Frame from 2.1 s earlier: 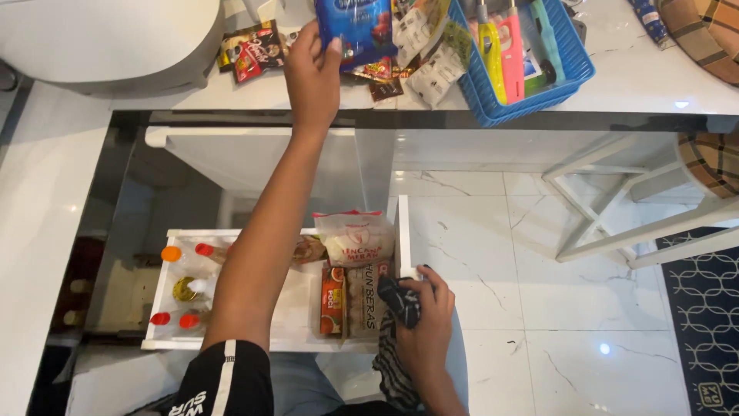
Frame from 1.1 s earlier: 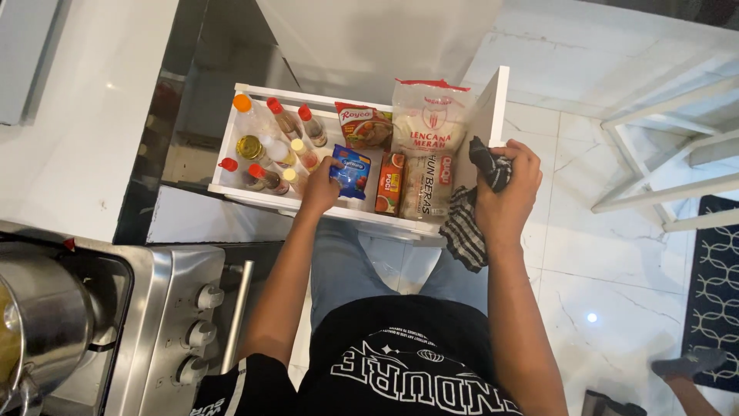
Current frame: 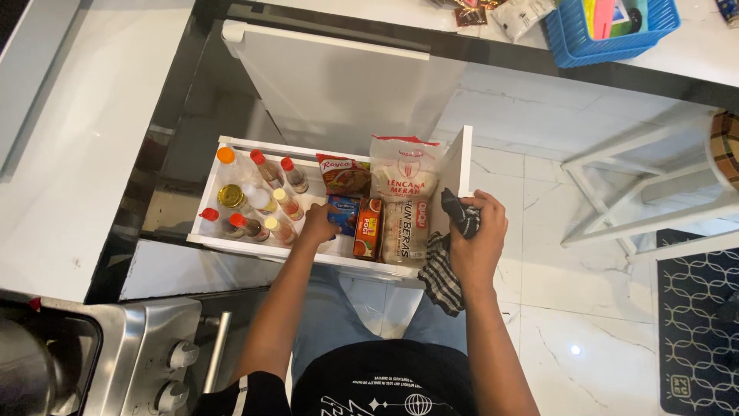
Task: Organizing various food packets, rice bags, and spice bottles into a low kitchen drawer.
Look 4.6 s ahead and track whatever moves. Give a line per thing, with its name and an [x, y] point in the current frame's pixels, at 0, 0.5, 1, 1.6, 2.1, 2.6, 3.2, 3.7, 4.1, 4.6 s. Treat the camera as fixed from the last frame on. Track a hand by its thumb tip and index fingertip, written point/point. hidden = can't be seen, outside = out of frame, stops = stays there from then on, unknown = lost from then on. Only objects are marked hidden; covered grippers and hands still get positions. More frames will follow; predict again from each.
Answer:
yellow printed seasoning packet: [522, 14] [522, 14] [522, 14] outside outside [349, 166] [322, 223] [342, 230] [354, 233] [352, 237]
left hand: [340, 232]/[335, 211] [337, 211]/[329, 203] [503, 62]/[508, 42] [512, 45]/[530, 26] [505, 42]/[504, 16] [343, 174]/[330, 155] [319, 222]/[310, 227] [341, 236]/[335, 228] [362, 248]/[352, 234] [346, 241]/[351, 227]

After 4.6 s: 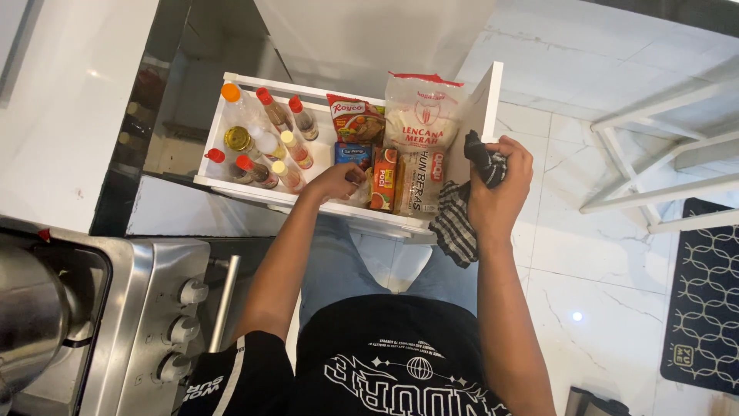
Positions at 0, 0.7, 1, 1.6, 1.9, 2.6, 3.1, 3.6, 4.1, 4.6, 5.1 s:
black and white checked cloth: [464, 202] [467, 204] [467, 202] [462, 204] [467, 198] [475, 194] [486, 185] [479, 196] [480, 203] [466, 206] [465, 209]
yellow and clear seasoning packet: hidden hidden hidden hidden hidden outside outside outside [356, 152] [361, 189] [357, 185]
left hand: [357, 192]/[363, 179] [370, 179]/[371, 172] [371, 176]/[370, 167] [347, 179]/[355, 160] [345, 150]/[347, 140] outside outside outside [362, 148]/[353, 114] [350, 192]/[357, 183] [364, 201]/[357, 183]
right hand: [473, 164]/[489, 148] [476, 166]/[492, 151] [476, 164]/[492, 150] [473, 167]/[489, 150] [478, 165]/[493, 145] [478, 166]/[501, 144] [485, 168]/[503, 147] [479, 171]/[499, 150] [489, 170]/[505, 155] [477, 172]/[494, 154] [478, 172]/[492, 154]

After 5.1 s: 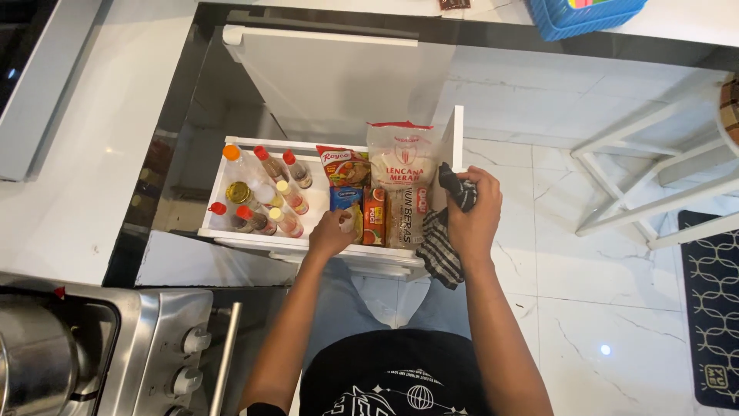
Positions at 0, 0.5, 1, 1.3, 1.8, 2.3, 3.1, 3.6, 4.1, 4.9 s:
blue food pouch: [345, 200] [345, 200] [345, 200] [345, 200] [345, 200] [345, 200] [345, 200] [345, 200] [344, 208] [340, 218]
yellow and clear seasoning packet: [351, 220] [348, 224] [353, 223] [353, 225] [352, 226] [349, 228] [354, 228] [352, 227] [347, 238] [347, 238]
left hand: [357, 233]/[350, 216] [356, 238]/[350, 226] [361, 211]/[351, 203] [363, 218]/[352, 211] [350, 219]/[354, 212] [357, 232]/[351, 216] [356, 215]/[348, 212] [351, 211]/[343, 211] [339, 194]/[329, 205] outside
right hand: [451, 193]/[461, 177] [441, 199]/[451, 174] [447, 201]/[448, 174] [447, 202]/[449, 175] [447, 199]/[450, 176] [446, 199]/[449, 174] [448, 198]/[451, 172] [448, 197]/[451, 173] [447, 204]/[447, 174] [443, 209]/[446, 176]

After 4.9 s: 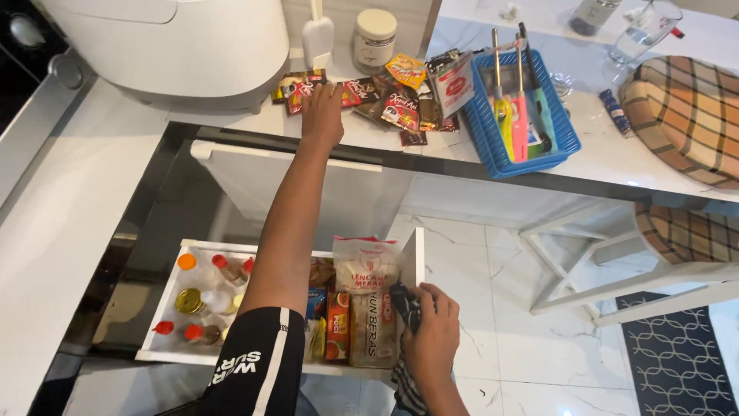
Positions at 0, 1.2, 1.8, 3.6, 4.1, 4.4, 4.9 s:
black and white checked cloth: [404, 344] [404, 363] [406, 362] outside outside outside outside
red and black coffee sachets: [305, 94] [280, 283] [298, 191] [326, 103] stops
clear packet with red logo: [454, 86] [454, 86] [454, 86] [454, 86] [460, 90] [446, 80] [400, 176]
left hand: [333, 111]/[342, 91] [252, 263]/[252, 268] [284, 178]/[270, 171] outside unknown
right hand: [412, 321]/[413, 290] [409, 325]/[412, 304] [402, 329]/[411, 303] [444, 151]/[448, 142] [454, 105]/[451, 108] [446, 106]/[457, 93] [434, 202]/[434, 178]

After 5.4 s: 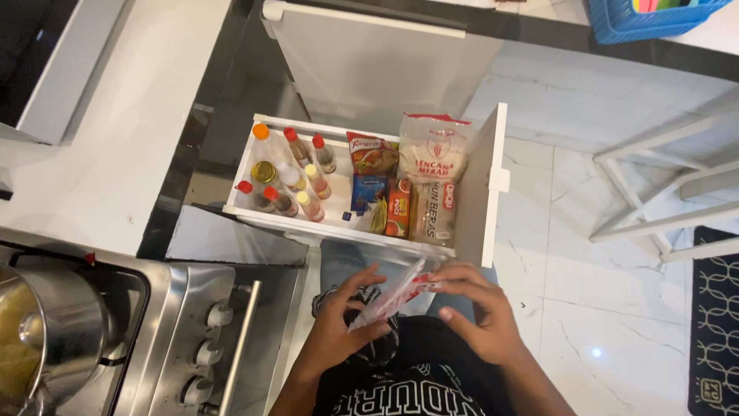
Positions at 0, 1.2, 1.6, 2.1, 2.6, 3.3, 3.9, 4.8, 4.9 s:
black and white checked cloth: [358, 321] [518, 223] [495, 191] [495, 191] [493, 195] [489, 195] [493, 197] stops
clear packet with red logo: [393, 295] [348, 218] [354, 192] [346, 195] [362, 208] [367, 200] [365, 201] [368, 215] [368, 215]
left hand: [385, 323]/[374, 265] [333, 221]/[332, 212] [329, 191]/[339, 180] [337, 181]/[341, 176] [362, 201]/[372, 171] [363, 208]/[362, 177] [362, 205]/[356, 179] [367, 218]/[365, 208] [377, 237]/[377, 228]
right hand: [444, 305]/[436, 283] [513, 235]/[541, 212] [479, 215]/[496, 180] [475, 214]/[494, 180] [475, 214]/[495, 182] [474, 215]/[494, 183] [475, 220]/[495, 186] [469, 226]/[487, 191] [469, 225]/[487, 191]

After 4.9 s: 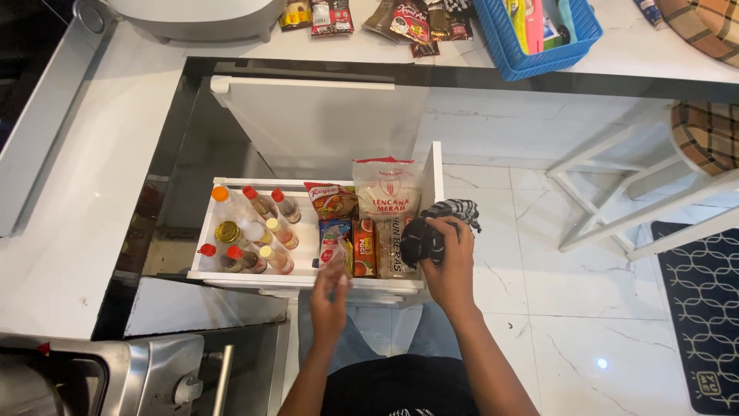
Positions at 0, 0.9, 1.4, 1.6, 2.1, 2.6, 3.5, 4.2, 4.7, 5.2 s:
black and white checked cloth: [436, 230] [448, 223] [445, 229] [438, 229] [433, 235] [435, 236] [436, 229] hidden hidden [431, 264]
small dark brown sachet: [425, 49] [442, 34] [440, 76] [360, 190] [296, 287] [337, 207] hidden hidden hidden hidden
left hand: [345, 278]/[344, 269] [444, 92]/[453, 46] [431, 91]/[434, 77] [357, 186]/[352, 180] [295, 290]/[293, 280] [331, 216]/[334, 207] [344, 168]/[342, 160] [411, 5]/outside outside outside
right hand: [422, 255]/[430, 222] [434, 268]/[422, 229] [431, 271]/[421, 230] [426, 269]/[415, 232] [419, 274]/[410, 237] stops

